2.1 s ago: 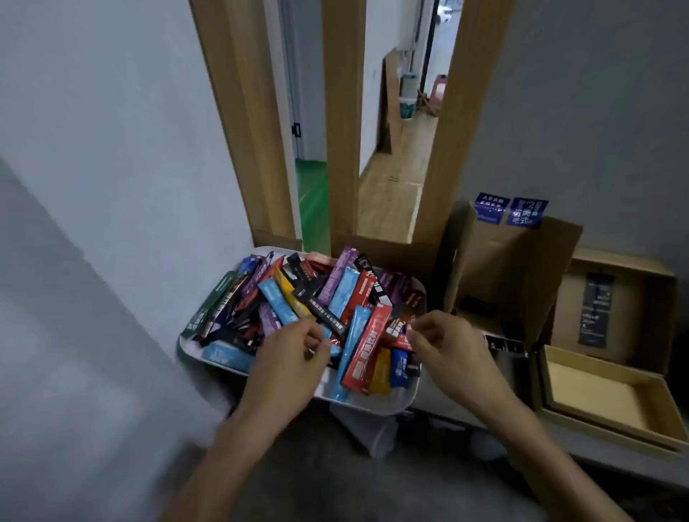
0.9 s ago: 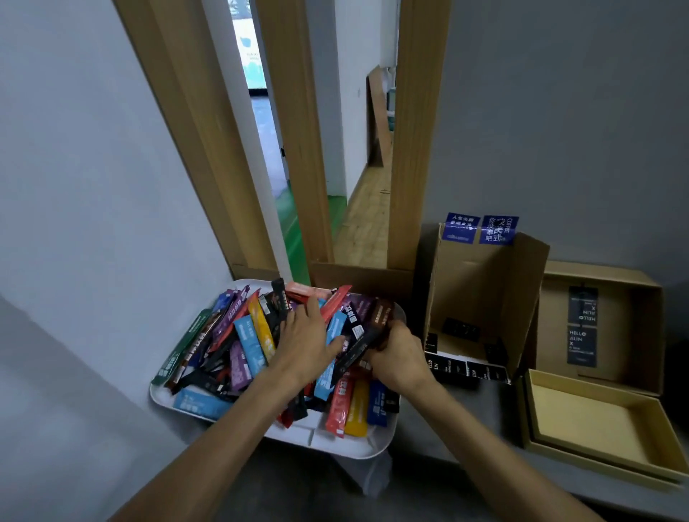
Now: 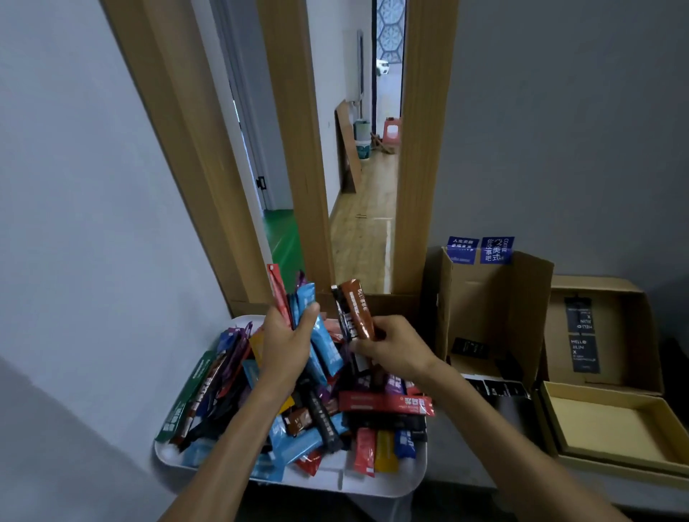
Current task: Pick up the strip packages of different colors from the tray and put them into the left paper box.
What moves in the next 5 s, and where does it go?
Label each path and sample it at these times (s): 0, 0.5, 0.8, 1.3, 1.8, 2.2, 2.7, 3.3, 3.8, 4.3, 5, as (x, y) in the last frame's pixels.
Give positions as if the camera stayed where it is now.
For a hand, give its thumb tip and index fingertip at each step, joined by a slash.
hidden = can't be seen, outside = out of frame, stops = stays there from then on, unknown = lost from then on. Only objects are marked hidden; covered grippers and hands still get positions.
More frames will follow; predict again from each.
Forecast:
brown stick packet: (358, 309) (454, 322) (481, 301) (447, 302) (454, 308) stops
black stick packet with white lettering: (348, 326) (350, 337) (385, 335) (402, 349) (424, 330) (461, 327) (465, 326) (467, 348) (430, 453) outside outside
light blue stick packet: (321, 332) (335, 346) (364, 343) (377, 355) (403, 344) (388, 353) (398, 357) (402, 363) (385, 364) (360, 403) (394, 337)
dark red stick packet: hidden hidden hidden hidden hidden hidden hidden (387, 324) hidden hidden (396, 365)
blue stick packet: (310, 355) (309, 325) (336, 325) (352, 331) (385, 352) (366, 356) (377, 363) (381, 362) (364, 361) (341, 412) (370, 376)
purple stick packet: (299, 285) (309, 296) (342, 292) (362, 299) (381, 286) (376, 290) (376, 296) (388, 297) (369, 306) (337, 351) (353, 292)
coral red stick packet: (280, 294) (286, 304) (316, 302) (332, 308) (350, 293) (347, 291) (348, 295) (359, 295) (341, 307) (310, 356) (329, 300)
left hand: (316, 302)/(307, 303) (331, 314)/(315, 302) (361, 313)/(347, 305) (376, 320)/(365, 312) (405, 310)/(391, 299) (395, 318)/(385, 306) (408, 326)/(393, 312) (409, 328)/(402, 319) (390, 328)/(380, 320) (365, 366)/(345, 353) (383, 315)/(376, 312)
right hand: (350, 345)/(355, 346) (422, 349)/(421, 351) (470, 338)/(469, 318) (445, 327)/(448, 312) (430, 363)/(425, 371) (498, 341)/(484, 331) (494, 333)/(501, 299) (489, 336)/(489, 328) (502, 374)/(506, 356) (439, 470)/(429, 435) (430, 368)/(428, 367)

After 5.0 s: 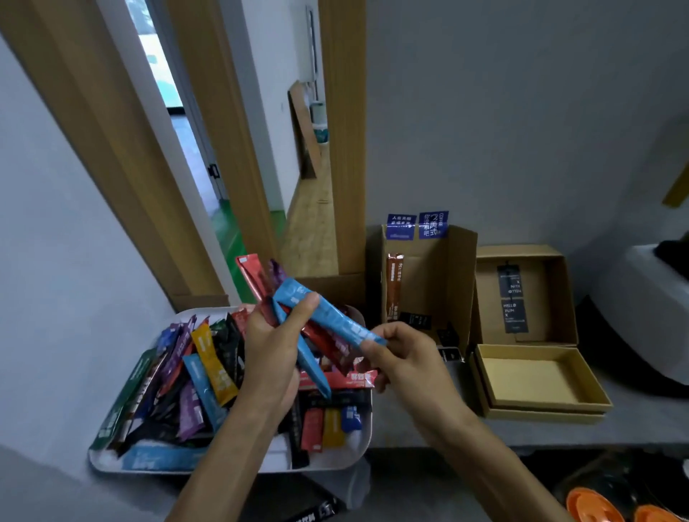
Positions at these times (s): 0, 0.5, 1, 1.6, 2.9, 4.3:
light blue stick packet: (328, 315) (375, 293) (402, 276) (411, 285) (420, 277) (420, 277)
dark red stick packet: (325, 342) (355, 330) (350, 328) (353, 321) (423, 270) (435, 277)
blue stick packet: (305, 355) (335, 331) (330, 340) (320, 344) (317, 381) (364, 339)
purple stick packet: (278, 273) (322, 252) (314, 260) (308, 281) (320, 323) (323, 274)
coral red stick packet: (256, 284) (297, 257) (291, 263) (283, 266) (293, 285) (293, 263)
left hand: (315, 294)/(309, 293) (352, 265)/(344, 263) (329, 266)/(333, 274) (323, 273)/(320, 281) (339, 305)/(332, 304) (313, 254)/(326, 258)
right hand: (364, 342)/(363, 341) (403, 321)/(397, 313) (409, 302)/(409, 303) (413, 310)/(412, 293) (422, 301)/(429, 293) (382, 363)/(379, 359)

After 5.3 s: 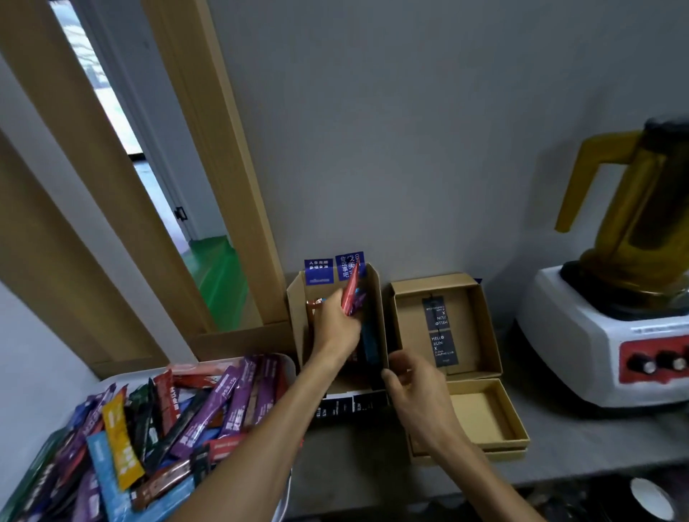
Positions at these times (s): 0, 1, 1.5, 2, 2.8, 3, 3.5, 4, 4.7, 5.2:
purple stick packet: (358, 301) (271, 346) (254, 350) (315, 323) (313, 332) stops
coral red stick packet: (351, 288) (237, 304) (190, 302) (212, 327) (264, 344) (325, 340) (348, 334) (360, 337) stops
brown stick packet: hidden hidden hidden hidden hidden hidden hidden hidden (72, 429) (38, 430)
yellow stick packet: (122, 439) (122, 439) (122, 439) (122, 439) (122, 439) (122, 439) (122, 439) (122, 439) (97, 440) (61, 445)
left hand: (361, 313)/(361, 295) (264, 303)/(282, 298) (228, 308)/(230, 318) (202, 311)/(222, 320) (277, 332)/(280, 337) (235, 299)/(247, 299) (153, 437)/(157, 444) (89, 430)/(64, 452) (95, 429)/(80, 425) (57, 432)/(49, 418)
right hand: (383, 368)/(382, 356) (288, 390)/(289, 386) (279, 395)/(278, 392) (314, 355)/(319, 342) (283, 388)/(282, 385) (326, 381)/(328, 380) (345, 370)/(349, 351) (188, 407)/(192, 408) (160, 393)/(162, 386) (85, 431)/(97, 431)

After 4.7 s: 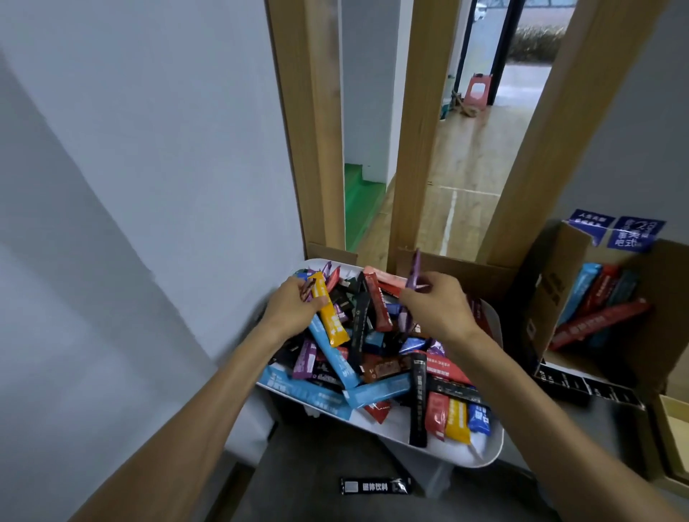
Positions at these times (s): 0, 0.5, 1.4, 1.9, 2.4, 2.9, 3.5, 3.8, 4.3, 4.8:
brown stick packet: (307, 291) (281, 280) (299, 278) (295, 257) (436, 230) outside outside outside outside outside
yellow stick packet: (328, 309) (305, 301) (308, 299) (306, 272) (427, 235) (623, 282) outside outside outside outside
purple stick packet: hidden hidden hidden (471, 296) (506, 279) (661, 309) outside outside outside outside
black stick packet with white lettering: hidden hidden (322, 276) (312, 246) (436, 232) (604, 269) outside outside outside outside
bunch of purple stick packets: hidden hidden (467, 322) (473, 314) (541, 272) (653, 335) outside outside outside outside
left hand: (325, 299)/(310, 290) (299, 289)/(293, 275) (304, 277)/(301, 268) (299, 253)/(290, 241) (417, 236)/(411, 213) (581, 296)/(583, 279) (655, 290)/(652, 280) (650, 279)/(657, 280) (628, 306)/(628, 289) (628, 296)/(633, 275)
right hand: (402, 292)/(401, 287) (323, 297)/(329, 301) (455, 305)/(473, 315) (453, 300)/(464, 298) (478, 274)/(476, 262) (602, 315)/(565, 302) outside outside outside outside

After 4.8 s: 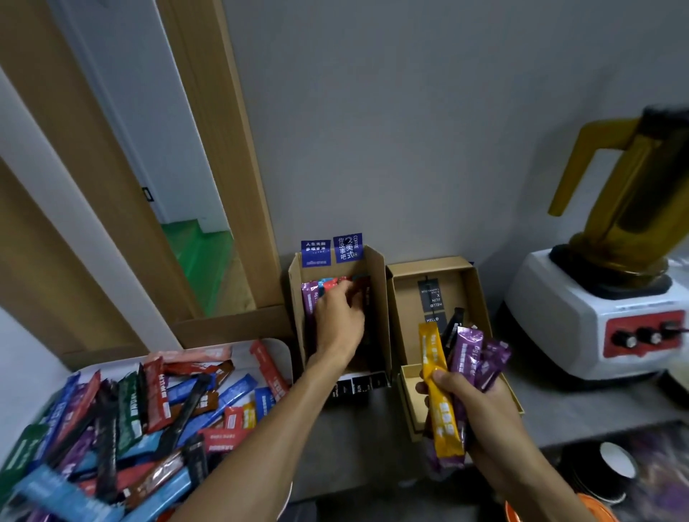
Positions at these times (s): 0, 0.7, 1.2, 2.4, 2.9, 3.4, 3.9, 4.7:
brown stick packet: (361, 296) (409, 323) stops
yellow stick packet: (440, 390) (419, 369) (327, 297) (369, 327) stops
purple stick packet: (465, 366) (450, 375) (467, 378) (462, 360) (341, 294) (341, 330) (337, 336) (337, 336)
orange-brown stick packet: hidden hidden hidden hidden (453, 362) (449, 363) (443, 353) (415, 314)
black stick packet with white lettering: (452, 328) (432, 331) (447, 331) hidden (453, 326) (448, 328) (436, 309) (453, 321)
bunch of purple stick packets: (491, 366) (473, 358) (490, 360) (484, 347) (478, 356) (476, 355) (463, 342) (489, 342)
left hand: (358, 297)/(358, 279) (403, 318)/(397, 316) (330, 253)/(328, 253) (456, 326)/(448, 320) (325, 260)/(337, 244) (323, 297)/(336, 266) (450, 312)/(464, 294) (401, 266)/(400, 281)
right hand: (434, 374)/(442, 357) (422, 387)/(424, 361) (443, 377)/(437, 362) (427, 362)/(434, 327) (436, 362)/(436, 345) (432, 358)/(432, 344) (415, 356)/(417, 334) (438, 354)/(436, 342)

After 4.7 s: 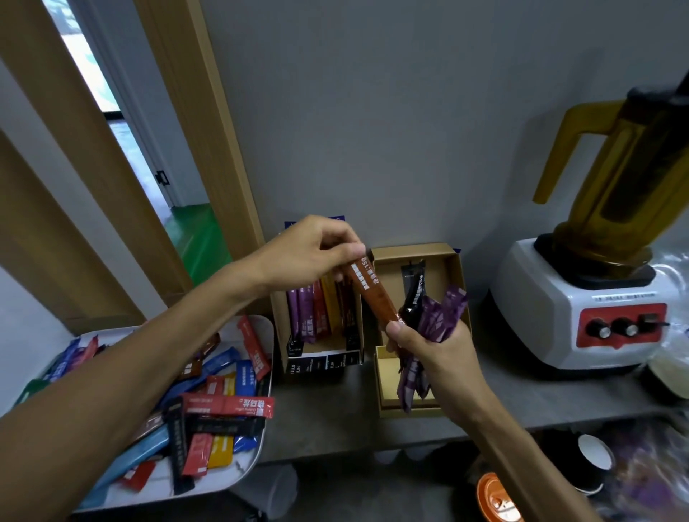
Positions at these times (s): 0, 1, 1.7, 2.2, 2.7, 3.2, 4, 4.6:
orange-brown stick packet: (375, 293) (296, 315) (282, 294) stops
black stick packet with white lettering: (412, 301) (410, 319) (345, 313) (333, 291) (345, 296) (349, 298) (343, 293) (343, 293)
purple stick packet: (415, 361) (406, 378) (381, 399) (381, 369) (410, 379) (406, 365) (361, 347) (347, 334)
bunch of purple stick packets: (445, 323) (437, 333) (400, 337) (401, 322) (436, 336) (439, 329) (409, 325) (397, 313)
left hand: (363, 246)/(363, 260) (299, 276)/(293, 267) (329, 265)/(330, 266) (315, 264)/(318, 261) (337, 281)/(349, 252) (331, 312)/(341, 283) (355, 370)/(359, 355) (348, 365)/(347, 355)
right hand: (393, 332)/(397, 321) (399, 337)/(398, 327) (359, 343)/(348, 342) (347, 337)/(358, 326) (394, 339)/(395, 332) (401, 322)/(393, 323) (379, 293)/(379, 303) (368, 281)/(360, 301)

